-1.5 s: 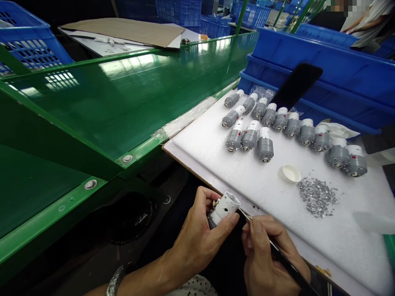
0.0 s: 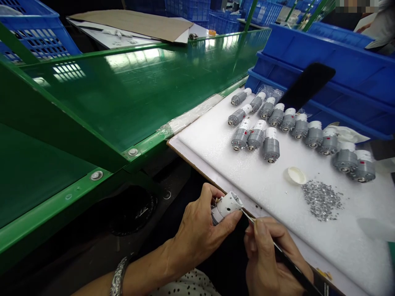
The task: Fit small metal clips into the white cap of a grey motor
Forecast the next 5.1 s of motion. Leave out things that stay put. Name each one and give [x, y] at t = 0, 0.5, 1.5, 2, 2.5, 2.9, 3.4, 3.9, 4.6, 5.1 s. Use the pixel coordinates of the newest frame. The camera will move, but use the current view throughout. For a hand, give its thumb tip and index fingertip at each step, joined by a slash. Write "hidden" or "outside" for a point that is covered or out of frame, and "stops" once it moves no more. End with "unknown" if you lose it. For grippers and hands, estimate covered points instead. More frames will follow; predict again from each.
grey motor with white cap: [223, 210] [221, 209] [223, 199] [239, 208] [238, 222] [232, 221] [238, 211] [232, 214] [217, 217] [193, 216]
black-handled metal tweezers: [281, 252] [280, 250] [315, 253] [389, 268] [367, 255] [370, 257] [367, 257] [360, 277] [280, 254] [263, 250]
left hand: [236, 210]/[223, 202] [232, 212]/[222, 206] [234, 199]/[223, 195] [258, 198]/[240, 199] [262, 192]/[252, 206] [263, 221]/[252, 209] [243, 218]/[241, 201] [264, 212]/[246, 200] [240, 204]/[235, 202] [217, 205]/[214, 197]
right hand: [257, 224]/[253, 243] [252, 223]/[250, 237] [277, 219]/[270, 231] [330, 220]/[329, 227] [318, 218]/[319, 222] [321, 218]/[321, 222] [326, 225]/[325, 228] [319, 233]/[322, 241] [255, 233]/[253, 235] [227, 226]/[226, 232]

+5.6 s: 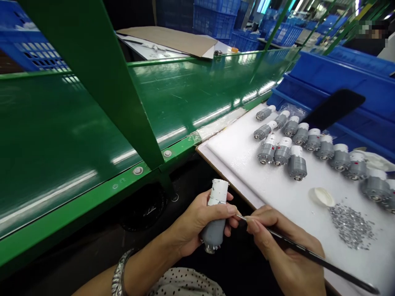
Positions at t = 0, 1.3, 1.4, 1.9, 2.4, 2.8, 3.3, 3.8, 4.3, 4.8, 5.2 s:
grey motor with white cap: [215, 216] [147, 252] [147, 252] [164, 239] [246, 245] [275, 248] [278, 245] [277, 246] [271, 246] [265, 241] [260, 231]
black-handled metal tweezers: [302, 251] [134, 177] [134, 177] [227, 233] [345, 289] [369, 293] [359, 283] [357, 280] [364, 284] [372, 293] outside
left hand: [239, 205]/[231, 198] [154, 238]/[161, 228] [154, 236]/[161, 229] [168, 209]/[188, 215] [250, 212]/[265, 232] [281, 220]/[286, 234] [285, 222]/[284, 230] [284, 220]/[287, 229] [270, 211]/[289, 231] [268, 210]/[286, 233] [272, 215]/[267, 216]
right hand: [251, 223]/[251, 236] [109, 185]/[127, 192] [108, 185]/[126, 192] [196, 209]/[206, 224] [308, 254]/[309, 273] [332, 250]/[329, 269] [322, 245]/[318, 260] [320, 242]/[316, 258] [323, 243]/[318, 261] [330, 250]/[321, 265] [346, 253]/[336, 269]

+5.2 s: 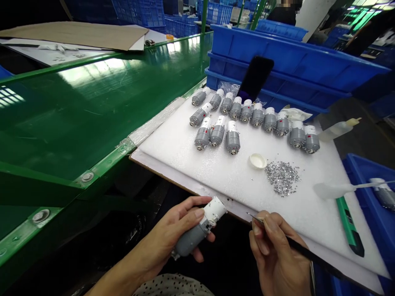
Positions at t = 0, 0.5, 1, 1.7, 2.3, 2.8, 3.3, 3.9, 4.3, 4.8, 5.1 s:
grey motor with white cap: [199, 228] [200, 204] [198, 198] [199, 204] [199, 205] [198, 205] [199, 203] [200, 202] [200, 201] [200, 201] [198, 198]
black-handled metal tweezers: [295, 245] [311, 252] [293, 261] [269, 257] [268, 261] [266, 263] [266, 264] [268, 261] [269, 258] [270, 257] [280, 252]
left hand: [206, 208]/[210, 206] [199, 212]/[192, 192] [196, 167]/[197, 167] [201, 164]/[202, 168] [201, 164]/[200, 170] [202, 165]/[199, 170] [204, 164]/[201, 170] [204, 163]/[201, 168] [203, 163]/[201, 168] [203, 162]/[200, 168] [192, 160]/[194, 164]
right hand: [266, 218]/[262, 235] [278, 221]/[278, 243] [255, 236]/[262, 266] [232, 231]/[237, 266] [229, 234]/[236, 266] [225, 234]/[233, 266] [226, 236]/[235, 267] [229, 234]/[236, 262] [229, 233]/[235, 259] [230, 231]/[236, 257] [249, 226]/[245, 226]

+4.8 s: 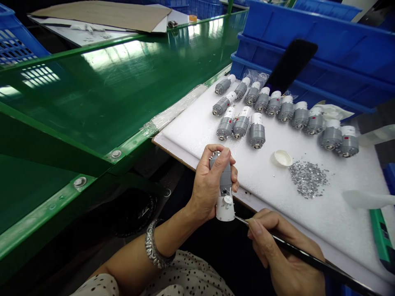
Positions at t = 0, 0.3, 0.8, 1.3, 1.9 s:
grey motor with white cap: [224, 187] [222, 184] [236, 185] [270, 237] [262, 225]
black-handled metal tweezers: [295, 250] [307, 247] [285, 252] [356, 255] [335, 250]
left hand: [231, 150]/[226, 155] [219, 146]/[219, 150] [212, 162]/[217, 153] [281, 237]/[276, 235] [285, 240]/[260, 223]
right hand: [252, 219]/[255, 244] [273, 218]/[266, 218] [258, 209]/[252, 191] [297, 234]/[282, 198] [295, 219]/[280, 194]

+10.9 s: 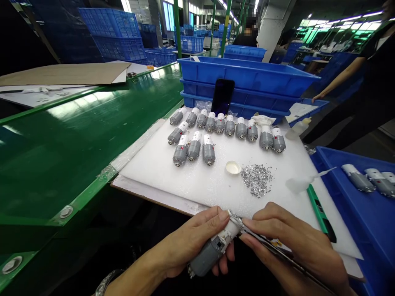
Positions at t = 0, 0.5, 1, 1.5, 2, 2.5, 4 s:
grey motor with white cap: [215, 247] [215, 244] [212, 240] [212, 245] [213, 247] [211, 242] [206, 265]
black-handled metal tweezers: [278, 253] [272, 254] [256, 256] [276, 261] [280, 266] [265, 265] [292, 246]
left hand: [230, 210]/[233, 240] [230, 208]/[229, 234] [228, 208]/[224, 230] [228, 212]/[232, 246] [230, 212]/[231, 249] [228, 210]/[228, 236] [235, 238]/[226, 276]
right hand: [249, 239]/[240, 233] [247, 237]/[237, 238] [243, 238]/[233, 234] [250, 244]/[246, 247] [249, 239]/[247, 254] [244, 239]/[236, 250] [247, 247]/[251, 255]

